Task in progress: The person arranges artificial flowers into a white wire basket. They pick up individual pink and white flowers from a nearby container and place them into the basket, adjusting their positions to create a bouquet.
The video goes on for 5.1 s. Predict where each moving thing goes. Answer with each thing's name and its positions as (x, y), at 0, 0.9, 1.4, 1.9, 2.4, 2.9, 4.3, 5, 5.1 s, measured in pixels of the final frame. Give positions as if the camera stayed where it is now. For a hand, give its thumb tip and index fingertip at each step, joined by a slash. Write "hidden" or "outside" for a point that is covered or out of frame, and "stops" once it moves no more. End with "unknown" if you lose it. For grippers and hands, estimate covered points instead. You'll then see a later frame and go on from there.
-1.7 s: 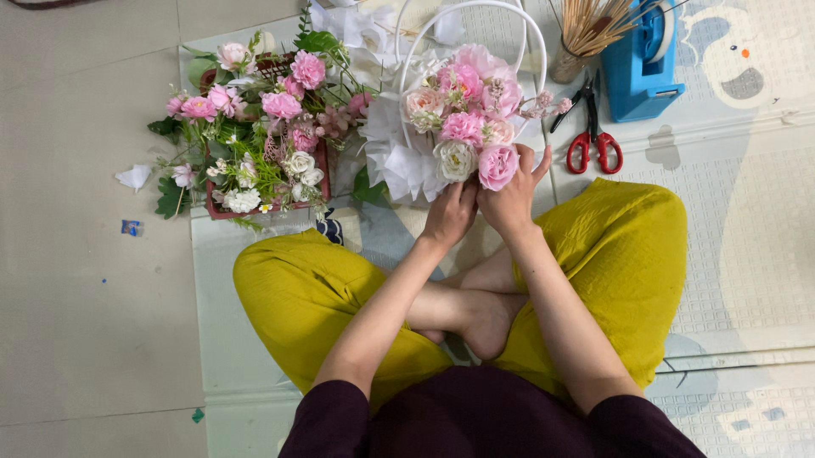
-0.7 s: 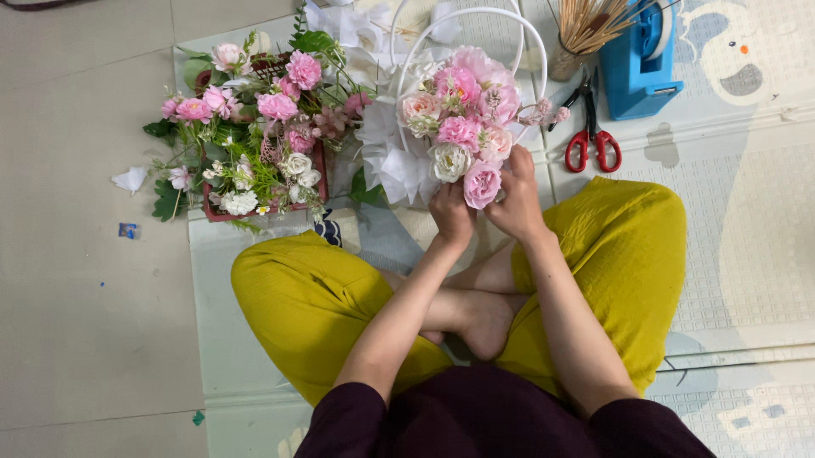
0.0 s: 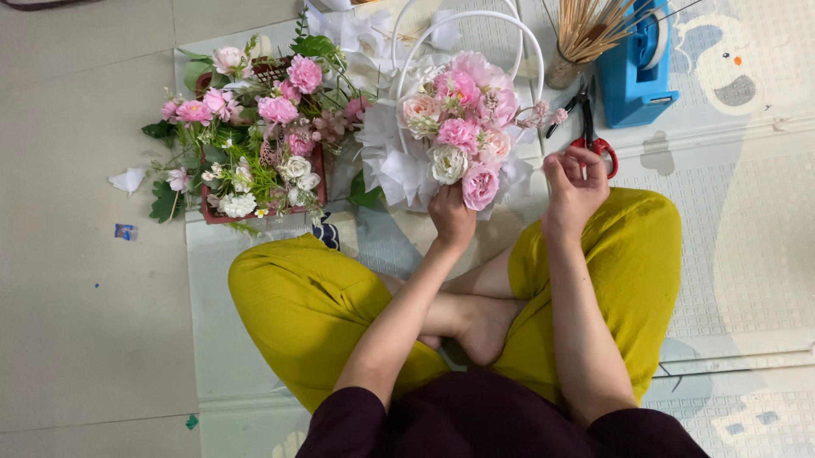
light pink rose: (480, 186) (499, 186) (493, 189) (495, 188) (498, 188) (488, 175) (488, 184) stops
left hand: (472, 179)/(467, 182) (479, 193)/(480, 174) (478, 199)/(467, 179) (485, 201)/(475, 180) (482, 191)/(475, 150) (472, 204)/(467, 183) (468, 207)/(462, 190) (433, 176)/(440, 167) (436, 174)/(441, 170)
right hand: (546, 160)/(571, 150) (485, 190)/(513, 170) (481, 192)/(504, 175) (480, 191)/(505, 174) (480, 190)/(505, 171) (469, 183)/(489, 167) (464, 195)/(505, 167) (517, 183)/(511, 163) (517, 182)/(505, 166)

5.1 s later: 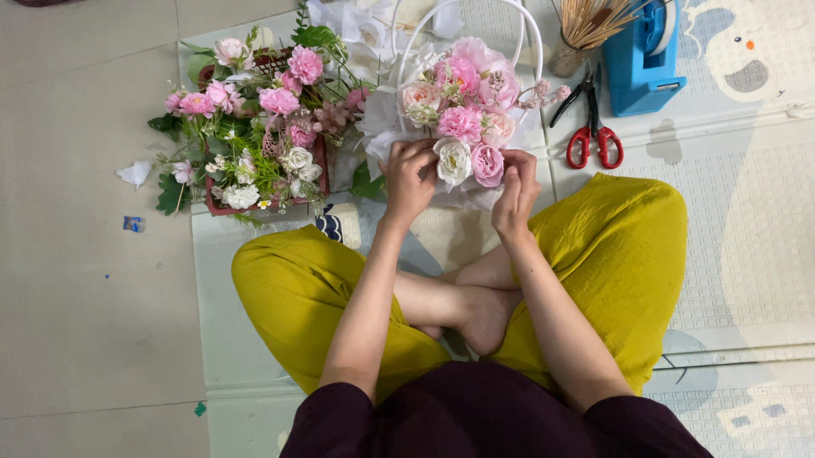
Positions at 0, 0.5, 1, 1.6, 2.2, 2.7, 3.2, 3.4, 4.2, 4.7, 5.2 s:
white handled flower basket: (456, 112) (455, 114) (456, 115) (458, 115) (456, 120) (457, 120) (456, 128) (457, 130) (458, 111) (455, 105) (452, 104)
left hand: (437, 163)/(442, 159) (444, 168)/(440, 169) (449, 169)/(441, 176) (447, 167)/(440, 174) (432, 158)/(432, 160) (444, 163)/(442, 160) (451, 165)/(441, 163) (453, 168)/(444, 160) (433, 169)/(432, 155) (434, 159)/(433, 145) (435, 159)/(434, 145)
right hand: (518, 170)/(506, 153) (478, 167)/(483, 166) (475, 169)/(485, 169) (472, 164)/(482, 166) (478, 156)/(484, 141) (470, 157)/(479, 145) (473, 161)/(480, 153) (472, 163)/(481, 150) (476, 148)/(481, 129) (494, 158)/(497, 145) (485, 157)/(493, 148)

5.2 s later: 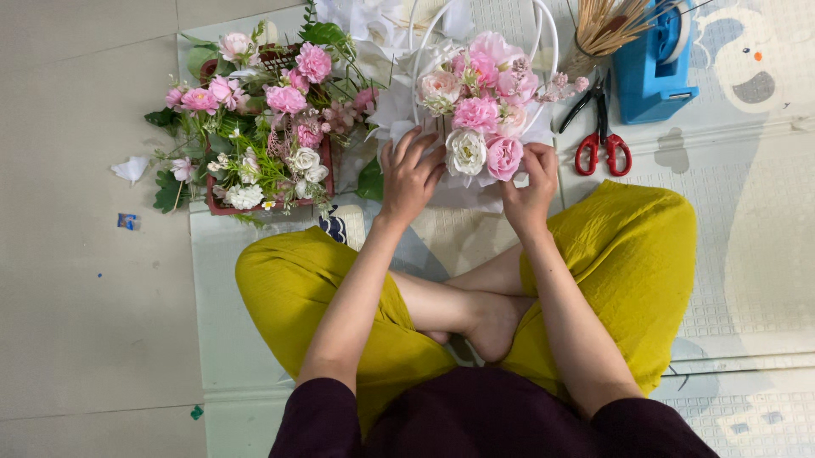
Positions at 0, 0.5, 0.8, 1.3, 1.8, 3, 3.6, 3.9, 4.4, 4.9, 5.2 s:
white handled flower basket: (469, 108) (470, 107) (469, 107) (471, 118) (477, 125) stops
white carnation: (244, 196) (244, 196) (244, 196) (244, 196) (244, 196) (248, 174) (243, 166) (231, 166) (239, 171) (216, 172) (236, 165)
left hand: (448, 163)/(448, 149) (448, 165)/(448, 148) (440, 160)/(440, 143) (446, 192)/(439, 177) (281, 155)/(282, 150) (261, 179)/(224, 174) (263, 173)/(237, 179) (253, 162)/(237, 157) (228, 191)/(213, 168) (245, 180)/(209, 169) (253, 166)/(232, 159)
right hand: (500, 163)/(510, 154) (494, 158)/(504, 156) (507, 172)/(502, 146) (507, 170)/(509, 143) (510, 178)/(515, 148) stops

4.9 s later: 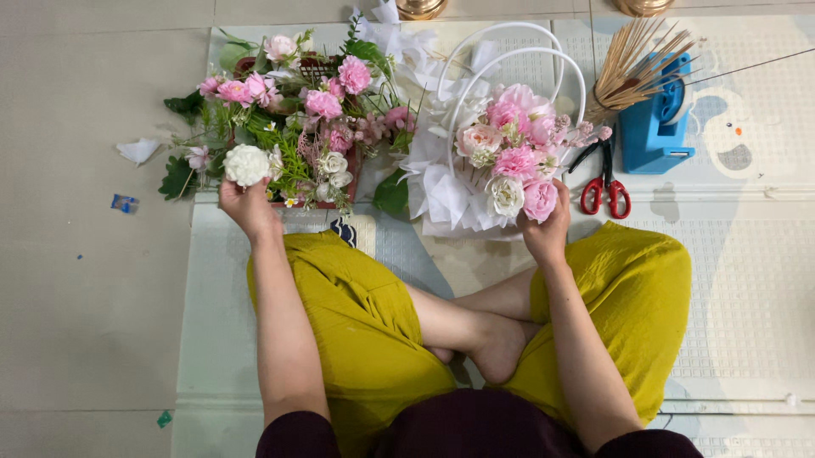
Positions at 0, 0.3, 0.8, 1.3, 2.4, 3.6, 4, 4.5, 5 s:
white carnation: (246, 165) (266, 161) (293, 171) hidden hidden (279, 186) stops
pink two-bloom rose stem: hidden hidden hidden hidden hidden hidden hidden (286, 53) (404, 127)
pink carnation sprig: (323, 104) (323, 104) (323, 104) (323, 104) (323, 104) (328, 116) (340, 116) stops
left hand: (274, 177)/(242, 161) (283, 165)/(265, 155) (292, 172)/(287, 165) (361, 164)/(347, 144) (264, 156)/(243, 151) (327, 107)/(327, 97) (322, 121)/(310, 101) (295, 53)/(279, 49) (432, 145)/(399, 111)

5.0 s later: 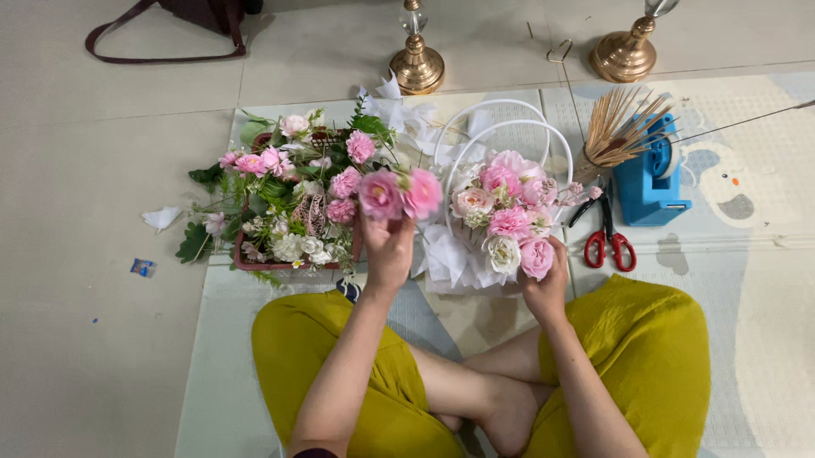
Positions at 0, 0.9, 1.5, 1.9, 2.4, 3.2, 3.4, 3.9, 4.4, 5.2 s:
pink two-bloom rose stem: (399, 195) (465, 221) (450, 233) (485, 254) (495, 246) (496, 241) (499, 246) (497, 256) (493, 263) (494, 245)
left hand: (425, 210)/(393, 180) (454, 234)/(454, 215) (472, 257)/(465, 233) (478, 266)/(474, 260) (486, 259)/(482, 258) (478, 251)/(470, 256) (480, 257)/(475, 258) (479, 266)/(472, 267) (480, 263)/(474, 264) (479, 266)/(483, 254)
right hand: (526, 269)/(534, 244) (527, 268)/(534, 242) (526, 268)/(534, 242) (530, 267)/(535, 242) (538, 263)/(536, 244) (546, 257)/(538, 242) (543, 260)/(537, 248) (536, 262)/(536, 250) (536, 265)/(537, 254) (544, 260)/(540, 246)

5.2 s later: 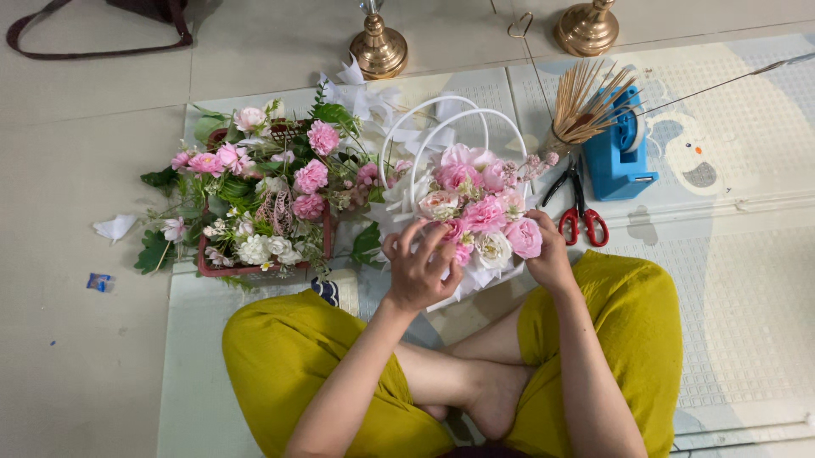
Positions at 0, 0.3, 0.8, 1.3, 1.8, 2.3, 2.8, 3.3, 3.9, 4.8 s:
white handled flower basket: (465, 216) (465, 218) (469, 218) (467, 220) (469, 224) (469, 229) (476, 226) stops
pink two-bloom rose stem: (456, 242) (460, 252) (495, 266) stops
left hand: (452, 257)/(454, 245) (469, 272)/(470, 246) (454, 275)/(417, 240) (424, 243)/(382, 213) (442, 246)/(375, 226) (456, 266)/(420, 259) (461, 262)/(421, 254) (468, 265)/(436, 256) stops
right hand: (517, 244)/(513, 231) (515, 245)/(513, 232) (516, 246)/(515, 232) (516, 247)/(517, 229) (519, 243)/(527, 225) (547, 258)/(567, 235) (485, 279)/(483, 290) (484, 269)/(502, 266) (497, 275)/(498, 284) (492, 272)/(500, 281)

